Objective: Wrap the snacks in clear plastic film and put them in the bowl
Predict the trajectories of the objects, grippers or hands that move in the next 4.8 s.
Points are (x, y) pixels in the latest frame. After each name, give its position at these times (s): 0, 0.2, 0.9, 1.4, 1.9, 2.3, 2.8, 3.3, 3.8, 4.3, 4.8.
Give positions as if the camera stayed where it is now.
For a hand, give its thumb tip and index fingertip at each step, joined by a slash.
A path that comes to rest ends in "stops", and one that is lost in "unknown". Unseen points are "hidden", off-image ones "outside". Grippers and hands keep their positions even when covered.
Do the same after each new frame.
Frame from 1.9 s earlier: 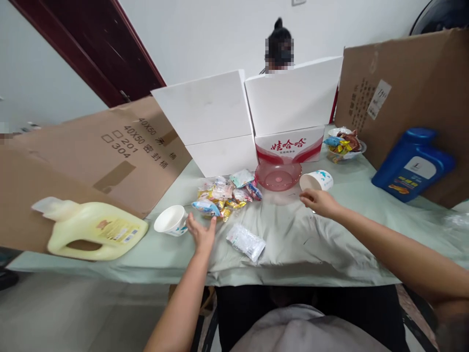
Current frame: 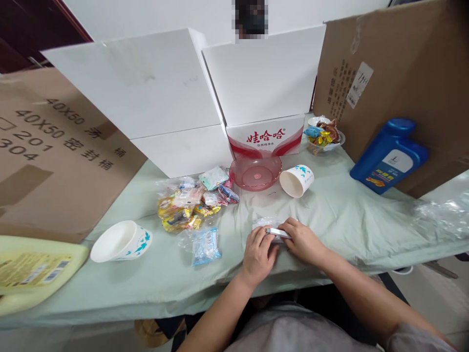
white pen-shaped cutter: (284, 234) (288, 236) (334, 227) stops
white snack packet: (270, 230) (273, 230) (278, 233) (277, 235) (279, 239) (278, 240) (277, 246) (248, 224) (255, 172) stops
clear plastic film sheet: (268, 228) (272, 229) (262, 236) (265, 231) (272, 251) (269, 255) (266, 263) (254, 255) (254, 248) (254, 255) (260, 254)
left hand: (276, 244)/(278, 235) (270, 242)/(274, 236) (226, 234)/(224, 231) (251, 250)/(254, 244) (270, 243)/(269, 233) (271, 253)/(272, 231) (264, 256)/(276, 236) (249, 230)/(243, 221) (259, 164)/(254, 159) (303, 207)/(310, 197) (303, 197)/(308, 194)
right hand: (286, 236)/(277, 231) (293, 237)/(285, 230) (307, 228)/(300, 224) (296, 243)/(285, 238) (291, 235)/(287, 235) (279, 257)/(283, 217) (283, 261)/(280, 222) (280, 264)/(277, 228) (279, 263)/(277, 228) stops

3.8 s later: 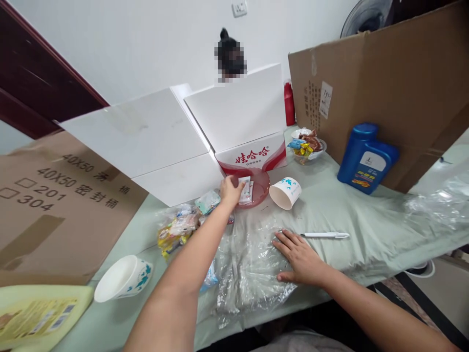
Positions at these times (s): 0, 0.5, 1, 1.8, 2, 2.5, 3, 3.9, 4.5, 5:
clear plastic film sheet: (253, 267) (254, 275) (260, 273) (282, 254) (277, 259) (285, 249) (282, 252) (288, 252) (294, 254) (300, 251)
left hand: (247, 183)/(242, 178) (295, 218)/(301, 207) (291, 208)/(297, 204) (272, 266)/(272, 243) (272, 272)/(265, 237) (258, 308)/(260, 273) (245, 271)/(244, 271) (245, 236)/(243, 230) (275, 267)/(276, 268) (274, 266)/(271, 246)
right hand: (277, 280)/(273, 243) (277, 279)/(273, 243) (277, 277)/(273, 243) (297, 232)/(292, 223) (282, 244)/(280, 223) (319, 291)/(305, 256) (324, 247)/(321, 248) (331, 238)/(327, 229) (327, 231)/(330, 234) (330, 231)/(330, 225)

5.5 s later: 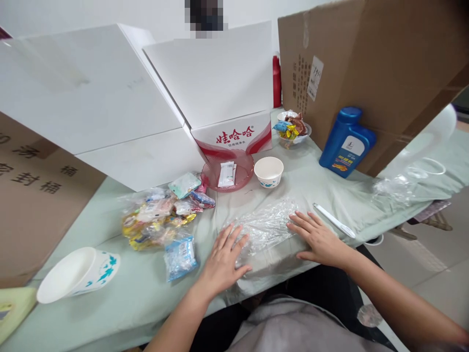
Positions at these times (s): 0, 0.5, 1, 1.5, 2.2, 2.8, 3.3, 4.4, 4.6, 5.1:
clear plastic film sheet: (265, 227) (266, 232) (263, 232) (270, 231) (273, 233) (269, 231) (268, 235) (270, 234) (272, 238) (265, 225)
left hand: (247, 262)/(248, 237) (227, 249)/(231, 247) (226, 235)/(224, 227) (262, 253)/(257, 229) (276, 277)/(290, 260) (278, 273)/(282, 242) (263, 251)/(267, 237) (265, 234)/(271, 224) (268, 240)/(272, 231) (253, 232)/(261, 217)
right hand: (295, 253)/(288, 224) (311, 237)/(307, 239) (298, 215)/(298, 210) (292, 255)/(287, 222) (288, 240)/(282, 244) (262, 214)/(264, 214) (263, 213)/(265, 213) (276, 263)/(267, 245) (279, 257)/(272, 251) (269, 216)/(269, 217)

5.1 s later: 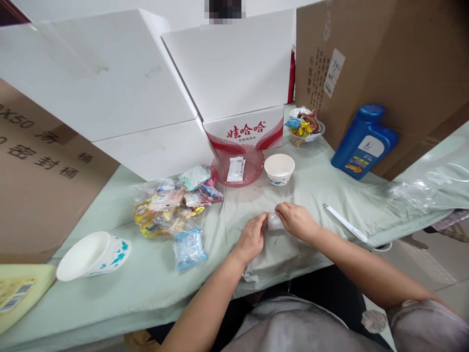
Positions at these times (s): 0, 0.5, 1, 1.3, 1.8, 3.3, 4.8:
white pen-shaped cutter: (345, 223) (345, 223) (345, 223) (345, 223) (345, 223) (332, 212) (327, 216)
blue snack packet: (189, 248) (189, 248) (189, 248) (189, 248) (189, 248) (253, 225) (253, 226)
clear plastic film sheet: (274, 222) (276, 219) (263, 236) (277, 166) (277, 167) (280, 174) (280, 174)
clear plastic film sheet: (189, 247) (189, 247) (189, 247) (189, 247) (189, 247) (253, 225) (247, 226)
left hand: (261, 228)/(270, 214) (264, 230)/(275, 228) (251, 225)/(259, 226) (252, 225)/(260, 224) (255, 225)/(261, 222) (237, 240)/(252, 233) (209, 239)/(201, 235)
right hand: (277, 213)/(277, 215) (277, 211)/(272, 206) (271, 243)/(262, 240) (278, 170)/(271, 170) (276, 167)/(274, 167) (332, 219)/(327, 210) (296, 207)/(293, 205)

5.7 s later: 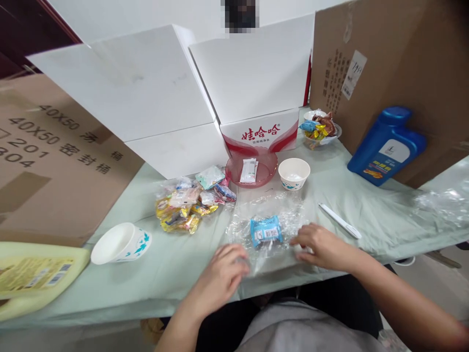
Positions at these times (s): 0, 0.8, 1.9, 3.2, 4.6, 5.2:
blue snack packet: (266, 231) (249, 195) (262, 172) stops
clear plastic film sheet: (265, 231) (262, 245) (266, 243) (262, 229) (270, 234) (271, 231)
left hand: (243, 274)/(252, 275) (245, 203)/(246, 192) (242, 293)/(248, 258) (228, 229)/(226, 223) (232, 234)/(233, 235) (264, 243)/(260, 221)
right hand: (296, 253)/(291, 246) (294, 236)/(290, 236) (302, 241)/(297, 243) (293, 213)/(292, 206) (310, 220)/(306, 220) (280, 255)/(277, 223)

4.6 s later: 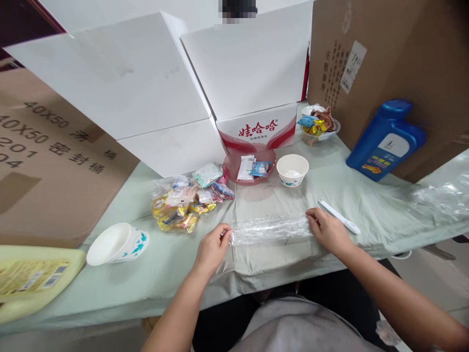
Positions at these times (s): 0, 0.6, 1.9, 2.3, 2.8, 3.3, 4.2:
clear plastic film sheet: (269, 231) (270, 228) (280, 238) (273, 232) (277, 233) (279, 233) (270, 223)
left hand: (230, 232)/(231, 233) (263, 241)/(258, 219) (289, 283)/(295, 253) (274, 258)/(276, 243) (269, 235)/(273, 228) (268, 234)/(272, 224) (256, 233)/(268, 228)
right hand: (309, 217)/(305, 217) (279, 252)/(276, 220) (271, 216)/(270, 216) (271, 215)/(269, 213) (276, 207)/(271, 206) (293, 251)/(294, 248) (275, 213)/(276, 214)

